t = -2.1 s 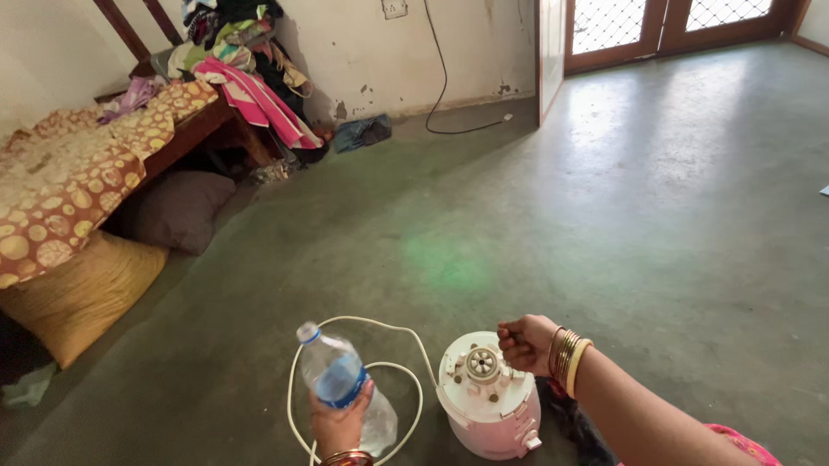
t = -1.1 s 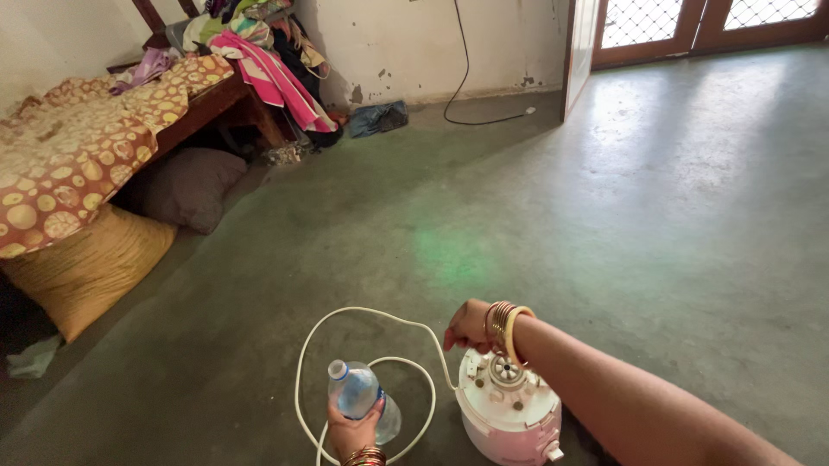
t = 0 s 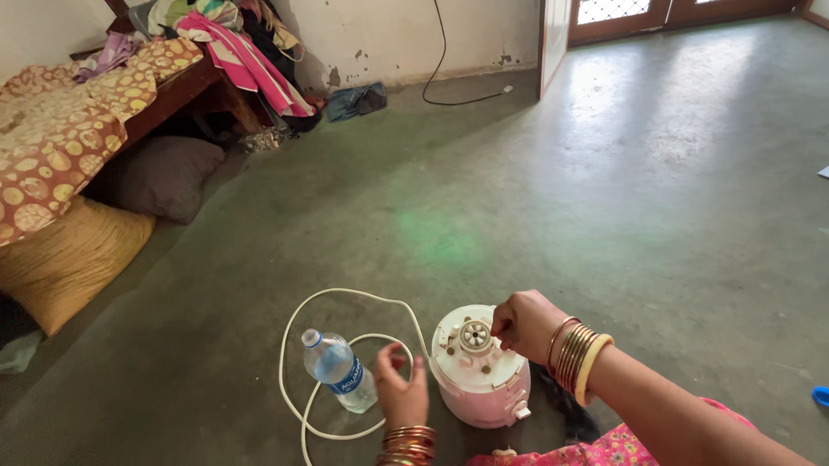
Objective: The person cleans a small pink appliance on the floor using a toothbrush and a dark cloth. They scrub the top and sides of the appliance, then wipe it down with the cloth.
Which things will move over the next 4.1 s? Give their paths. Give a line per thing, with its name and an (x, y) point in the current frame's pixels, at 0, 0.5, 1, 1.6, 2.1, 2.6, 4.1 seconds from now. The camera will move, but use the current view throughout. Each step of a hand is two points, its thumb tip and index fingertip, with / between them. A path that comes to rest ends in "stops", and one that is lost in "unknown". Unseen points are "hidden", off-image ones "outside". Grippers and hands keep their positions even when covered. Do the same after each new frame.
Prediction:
pink and white mixer base with cord: (481, 366) (481, 366) (484, 359) (473, 346) stops
white and purple toothbrush: hidden hidden (562, 337) (532, 328) (509, 336) stops
left hand: (419, 362)/(399, 349) (487, 349)/(464, 319) (493, 339)/(462, 316) (469, 311)/(448, 292) stops
right hand: (504, 334)/(495, 333) (542, 328)/(538, 327) (578, 350)/(573, 337) (541, 327)/(548, 345) (511, 334)/(539, 334) (513, 332)/(532, 327) (505, 334)/(531, 336)

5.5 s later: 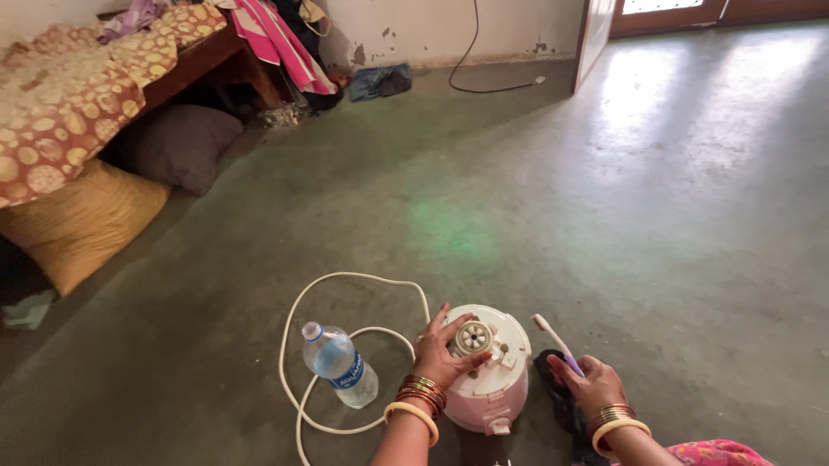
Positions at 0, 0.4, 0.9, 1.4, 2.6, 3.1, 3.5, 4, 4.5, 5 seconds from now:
white and purple toothbrush: (566, 352) (558, 366) (580, 350) (535, 386) (468, 437) (472, 437) (534, 411) (532, 420) (543, 402) (544, 393)
dark cloth with red patches: (561, 395) (558, 400) (540, 390) (502, 413) (465, 421) (468, 419) (440, 425) (443, 409) stops
left hand: (491, 358)/(472, 315) (445, 347)/(429, 329) (520, 365)/(511, 334) (465, 368)/(470, 358) (442, 376)/(449, 374) (443, 383)/(453, 381) (408, 378)/(414, 387) (452, 394)/(433, 382) stops
right hand: (553, 363)/(570, 380) (562, 387)/(571, 382) (558, 385)/(554, 375) (554, 400)/(540, 415) (481, 441)/outside (485, 448)/outside (547, 424)/(545, 433) (544, 429)/(548, 422) (559, 409)/(565, 404) (565, 393)/(572, 390)

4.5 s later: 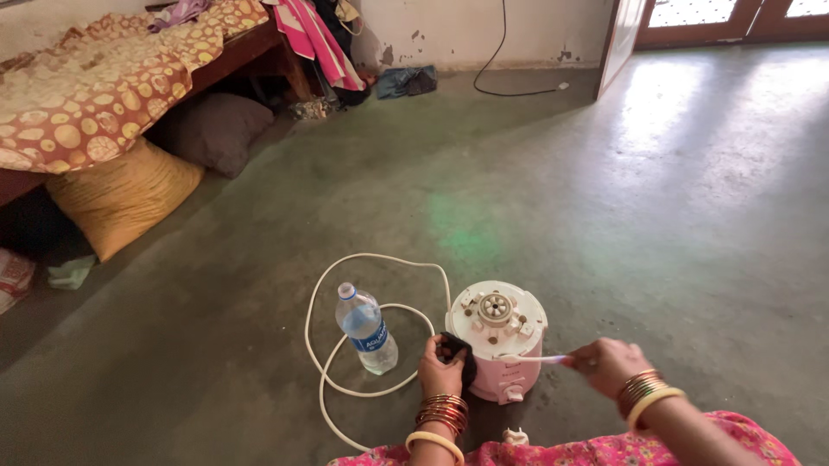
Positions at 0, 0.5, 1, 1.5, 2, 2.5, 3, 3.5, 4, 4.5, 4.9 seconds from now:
pink and white mixer base with cord: (497, 342) (498, 342) (495, 339) (497, 338) (495, 337) (495, 336) (494, 336) (495, 332) (491, 329) (500, 330) (507, 318)
white and purple toothbrush: (547, 360) (548, 353) (554, 347) (545, 351) (553, 356) (544, 363) (562, 363) (564, 294) (533, 303) (548, 315) (554, 301)
dark cloth with red patches: (457, 359) (456, 358) (453, 356) (454, 355) (451, 355) (452, 353) (451, 354) (438, 332) (436, 324) (441, 300) (466, 269)
left hand: (466, 352)/(448, 342) (464, 351)/(446, 339) (460, 351)/(444, 340) (461, 350)/(444, 338) (459, 349)/(441, 337) (459, 347)/(444, 336) (458, 348)/(443, 337) (439, 328)/(427, 325) (443, 312)/(458, 314) (436, 296)/(449, 302) (479, 275)/(479, 264)
right hand: (561, 364)/(567, 363) (567, 352)/(574, 352) (567, 348)/(576, 346) (559, 353)/(569, 349) (557, 356)/(575, 354) (552, 363)/(563, 356) (572, 365)/(588, 363) (563, 306)/(548, 313) (531, 322)/(528, 314) (546, 319)/(545, 325) (551, 309)/(544, 313)

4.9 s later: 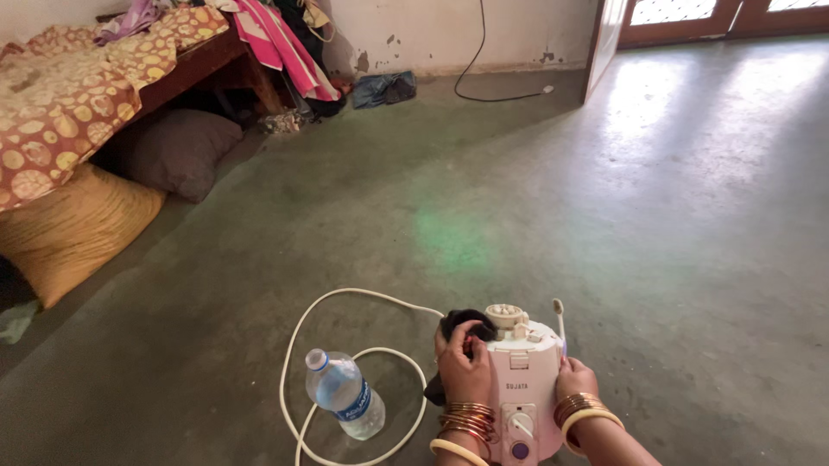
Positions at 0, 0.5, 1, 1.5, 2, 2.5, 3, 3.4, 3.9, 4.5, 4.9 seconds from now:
pink and white mixer base with cord: (514, 387) (517, 387) (513, 387) (516, 391) (516, 392) (515, 392) (516, 395) (518, 394) (521, 393) (519, 397) (518, 405)
white and purple toothbrush: (563, 346) (583, 377) (577, 374) (562, 371) (580, 375) (562, 383) (583, 379) (576, 384) (559, 393) (581, 379) (582, 385)
dark cloth with red patches: (461, 331) (477, 326) (473, 327) (475, 328) (474, 329) (473, 330) (473, 332) (474, 332) (472, 332) (469, 336) (471, 347)
left hand: (477, 340)/(477, 324) (491, 334)/(491, 322) (486, 336)/(486, 325) (486, 337)/(488, 326) (484, 342)/(486, 330) (482, 340)/(485, 328) (485, 343)/(484, 332) (484, 343)/(485, 333) (481, 339)/(483, 330) (479, 343)/(481, 334) (480, 359)/(482, 348)
right hand: (562, 356)/(553, 360) (594, 387)/(582, 386) (588, 376)/(600, 378) (574, 373)/(591, 373) (588, 372)/(612, 376) (578, 385)/(598, 391) (589, 380)/(613, 385) (584, 386)/(610, 390) (570, 408)/(572, 404) (592, 395)/(593, 393) (597, 396)/(607, 400)

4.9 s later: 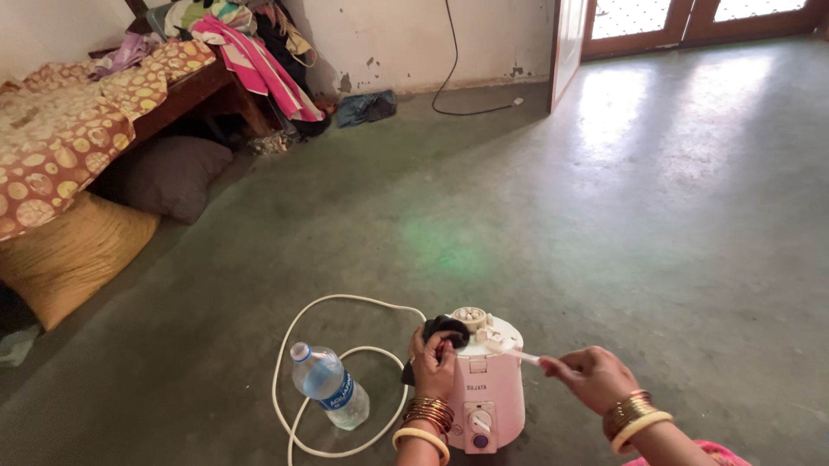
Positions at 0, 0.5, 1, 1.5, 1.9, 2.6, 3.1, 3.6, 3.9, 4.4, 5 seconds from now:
pink and white mixer base with cord: (481, 381) (481, 386) (481, 386) (481, 389) (476, 395) (467, 400) stops
white and purple toothbrush: (534, 359) (531, 361) (516, 365) (517, 367) (535, 367) (536, 382) (530, 401) (519, 410) (528, 412) (515, 417) (507, 429)
dark cloth with red patches: (442, 334) (441, 339) (441, 339) (441, 341) (436, 353) (427, 370) (423, 379) (402, 386) (405, 389) (416, 398) (408, 402)
left hand: (450, 344)/(451, 335) (450, 350)/(452, 339) (449, 350)/(450, 340) (450, 352)/(448, 341) (445, 365)/(447, 351) (435, 382)/(436, 373) (428, 394)/(432, 382) (403, 390)/(410, 387) (417, 401)/(411, 380) (427, 406)/(421, 393) (416, 404)/(413, 394)
right hand: (544, 365)/(556, 371) (528, 363)/(556, 377) (517, 365)/(545, 380) (519, 368)/(546, 385) (543, 362)/(571, 385) (539, 386)/(563, 410) (541, 406)/(565, 433) (525, 407)/(542, 424) (535, 408)/(547, 428) (524, 410)/(544, 420) (508, 415)/(539, 416)

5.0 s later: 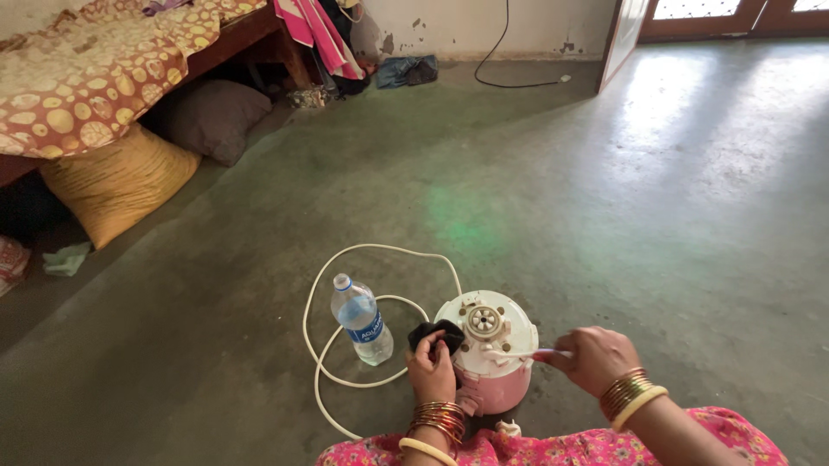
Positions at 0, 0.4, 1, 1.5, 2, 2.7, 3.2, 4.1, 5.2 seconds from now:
white and purple toothbrush: (536, 355) (553, 337) (572, 347) (583, 343) (564, 361) stops
dark cloth with red patches: (435, 339) (442, 338) (463, 333) (482, 350) (478, 376) (504, 384) (500, 357) (514, 354) (495, 363)
left hand: (442, 342)/(440, 333) (455, 345)/(447, 332) (475, 347)/(465, 321) (540, 375)/(513, 337) (507, 397)/(502, 379) (481, 354)/(478, 346) (464, 354)/(447, 325) (462, 356)/(448, 328) (449, 351)/(442, 329)
right hand: (531, 355)/(559, 361) (553, 343)/(583, 358) (567, 352)/(585, 376) (580, 347)/(584, 370) (574, 363)/(571, 351) (501, 365)/(499, 334) (491, 380)/(497, 341) (507, 386)/(477, 347) (517, 396)/(492, 361)

